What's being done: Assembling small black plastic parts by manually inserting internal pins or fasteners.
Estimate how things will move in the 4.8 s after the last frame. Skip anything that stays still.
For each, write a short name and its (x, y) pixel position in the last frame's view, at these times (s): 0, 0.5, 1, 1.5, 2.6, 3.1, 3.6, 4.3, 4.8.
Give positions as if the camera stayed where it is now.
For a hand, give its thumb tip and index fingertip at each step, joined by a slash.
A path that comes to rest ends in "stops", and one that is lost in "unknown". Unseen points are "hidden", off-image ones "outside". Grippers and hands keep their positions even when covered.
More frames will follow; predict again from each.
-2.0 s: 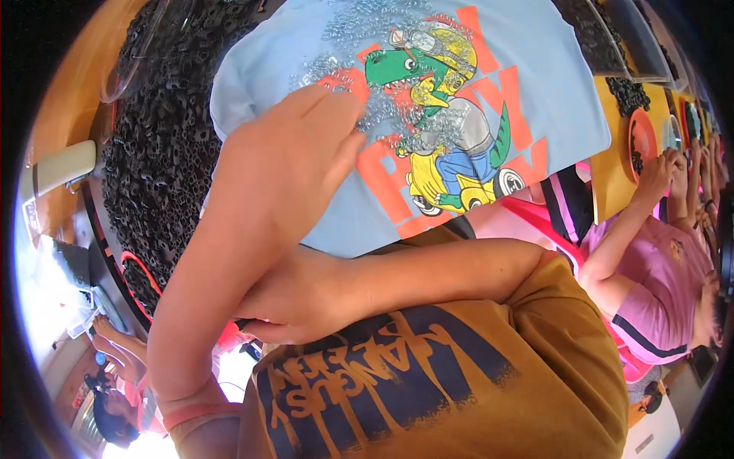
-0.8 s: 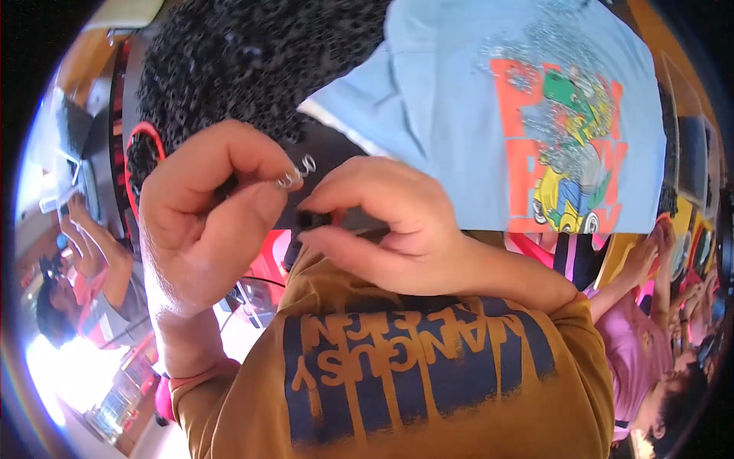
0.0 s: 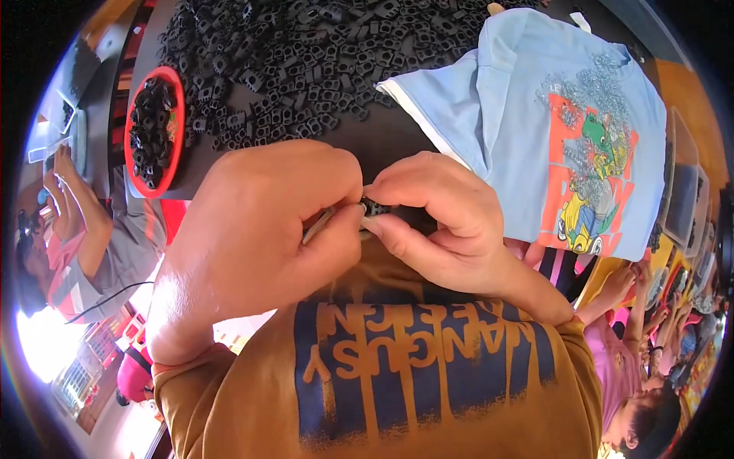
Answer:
black plastic cord-lock housing: (376, 209) (380, 204) (397, 190) (401, 187) (393, 195) (393, 196) (388, 200) (385, 205) (402, 202)
small metal coil spring: (369, 208) (373, 204) (394, 188) (398, 187) hidden hidden hidden hidden hidden
black plastic plunger insert: hidden hidden (366, 174) (376, 183) (379, 188) (376, 186) (369, 191) (371, 198) (394, 197)
left hand: (326, 212)/(331, 209) (301, 168)/(348, 136) (365, 186)/(385, 130) (362, 196)/(385, 144) (365, 199)/(371, 179) (360, 194)/(365, 168) (345, 189)/(359, 171) (357, 206)/(361, 189) (360, 205)/(373, 191)
right hand: (377, 217)/(374, 196) (380, 222)/(379, 191) (388, 213)/(392, 179) (395, 211)/(398, 175) (381, 218)/(389, 192) (380, 216)/(386, 192) (374, 221)/(383, 198) (390, 225)/(381, 200) (393, 221)/(388, 198)

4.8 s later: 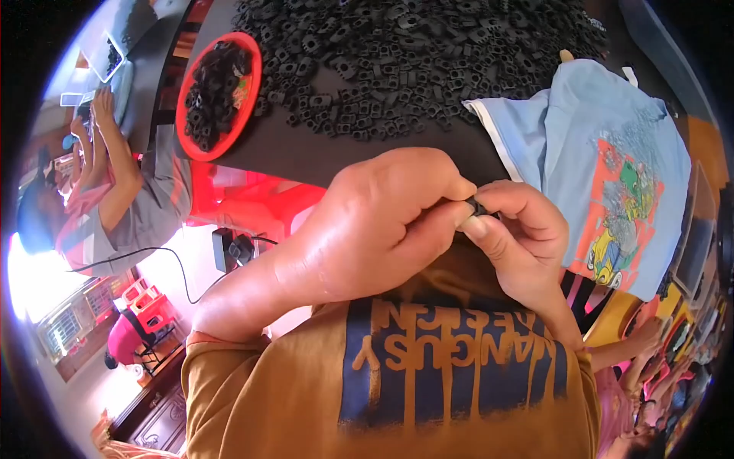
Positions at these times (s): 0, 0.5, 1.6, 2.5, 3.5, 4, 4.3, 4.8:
left hand: (440, 204)/(457, 194) (440, 201)/(463, 184) (468, 216)/(490, 171) (381, 144)/(393, 123) (419, 187)/(430, 154) (409, 203)/(429, 169) (409, 199)/(430, 170) (387, 196)/(421, 159)
right hand: (466, 224)/(465, 203) (463, 220)/(463, 200) (474, 219)/(466, 210) (458, 213)/(456, 198) (486, 198)/(478, 182) (483, 197)/(476, 183) (465, 210)/(464, 200) (499, 250)/(501, 242)

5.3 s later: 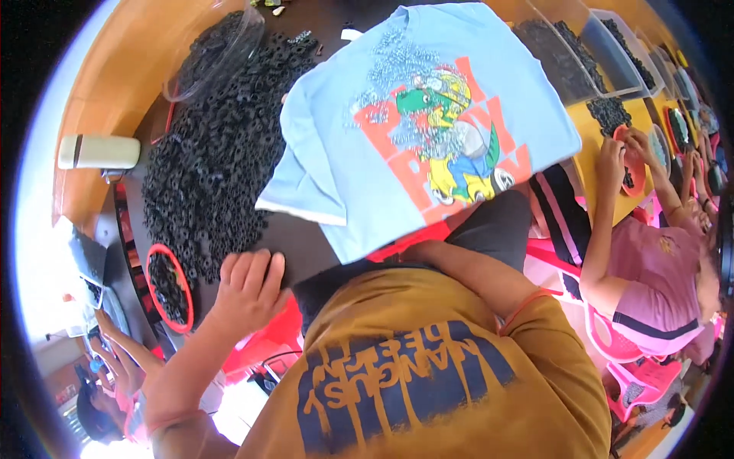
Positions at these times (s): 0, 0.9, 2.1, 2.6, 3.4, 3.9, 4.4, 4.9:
black plastic cord-lock housing: hidden hidden hidden hidden hidden (244, 236) (288, 257) (305, 226)
left hand: (284, 290)/(278, 258) (277, 311)/(289, 293) (285, 284)/(280, 254) (235, 235)/(227, 218) (215, 178)/(210, 174) (221, 252)/(227, 230) (292, 273)/(272, 255) (253, 242)/(244, 224)
right hand: (401, 267)/(401, 263) (424, 266)/(423, 260) (407, 230)/(406, 218) (383, 305)/(375, 294) (319, 260)/(313, 257) (281, 257)/(267, 231) (290, 269)/(277, 247) (306, 244)/(297, 219)

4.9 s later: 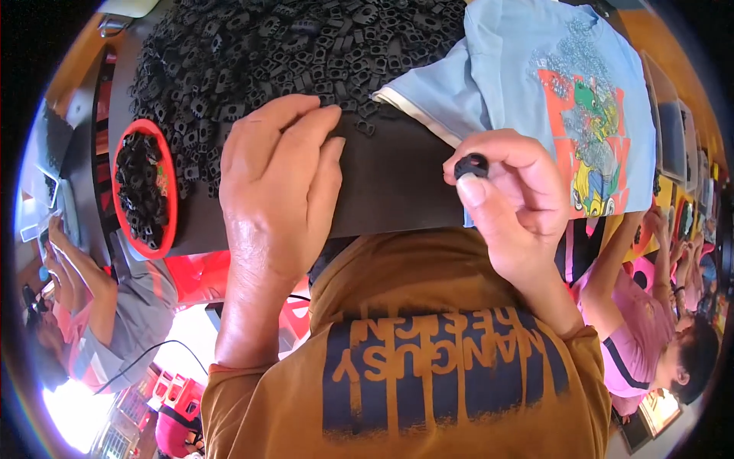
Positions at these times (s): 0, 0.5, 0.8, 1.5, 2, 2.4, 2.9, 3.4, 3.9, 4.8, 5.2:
black plastic cord-lock housing: (471, 168) (454, 181) (443, 187) (441, 187) (439, 187) (444, 188) (452, 186) (458, 177) (459, 182) (461, 189) (458, 189)
small metal coil spring: hidden hidden hidden hidden outside hidden outside (459, 171) (459, 179) (460, 189) (456, 188)
left hand: (331, 149)/(335, 116) (367, 160)/(376, 131) (395, 87)/(408, 56) outside outside unknown
right hand: (456, 192)/(464, 151) (448, 199)/(451, 169) (443, 206)/(442, 177) (438, 208)/(444, 178) (435, 209)/(443, 177) (444, 211)/(451, 185) (445, 205)/(455, 177) (454, 196)/(461, 167) (438, 204)/(450, 175) (448, 209)/(451, 176) (446, 208)/(449, 176)

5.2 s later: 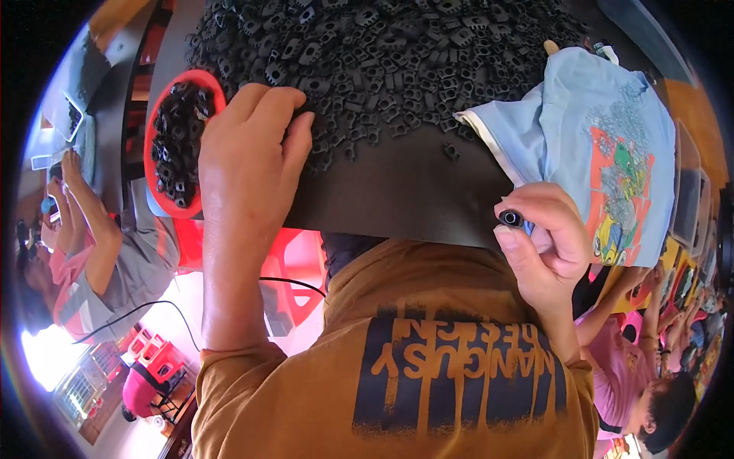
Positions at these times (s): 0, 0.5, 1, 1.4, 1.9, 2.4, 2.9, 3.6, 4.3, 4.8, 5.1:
black plastic cord-lock housing: (512, 218) (506, 220) (521, 217) (511, 216) (511, 220) (507, 216) (499, 225) (509, 226) (511, 216) (524, 193) (582, 152)
black plastic plunger insert: hidden hidden (436, 151) (513, 199) (511, 212) (508, 210) (498, 217) (501, 225) (506, 216) hidden hidden
left hand: (301, 119)/(296, 105) (293, 110)/(295, 89) (421, 149)/(440, 120) (502, 196)/(514, 168) (499, 220)/(517, 186) (500, 210)/(502, 189) (483, 216)/(491, 201) (480, 230)/(522, 204) (494, 222)/(535, 188) (510, 200)/(563, 162) (564, 179)/(594, 128)
right hand: (496, 232)/(508, 205) (492, 232)/(506, 208) (501, 229)/(520, 205) (500, 234)/(514, 207) (498, 234)/(516, 209) (494, 234)/(508, 205) (490, 238)/(502, 215) (496, 244)/(510, 221) (506, 241)/(513, 215) (527, 225)/(519, 209) (508, 227)/(507, 211)

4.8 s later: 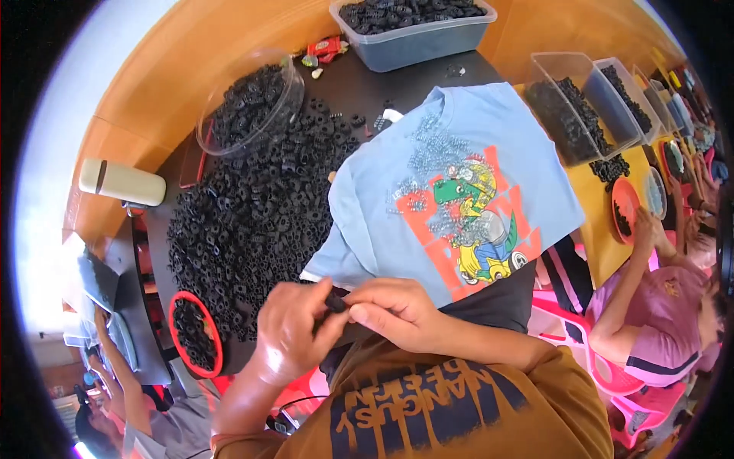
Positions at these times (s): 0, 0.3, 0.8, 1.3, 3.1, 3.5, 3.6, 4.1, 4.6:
black plastic cord-lock housing: (336, 303) (343, 260) hidden hidden hidden hidden hidden hidden hidden
left hand: (341, 307)/(331, 278) (345, 283)/(338, 241) (223, 115)/(227, 110) (303, 133)/(305, 130) (231, 278)/(249, 263) (278, 315)/(279, 308) (305, 312)/(301, 303) (268, 278)/(264, 272) (265, 209)/(262, 202)

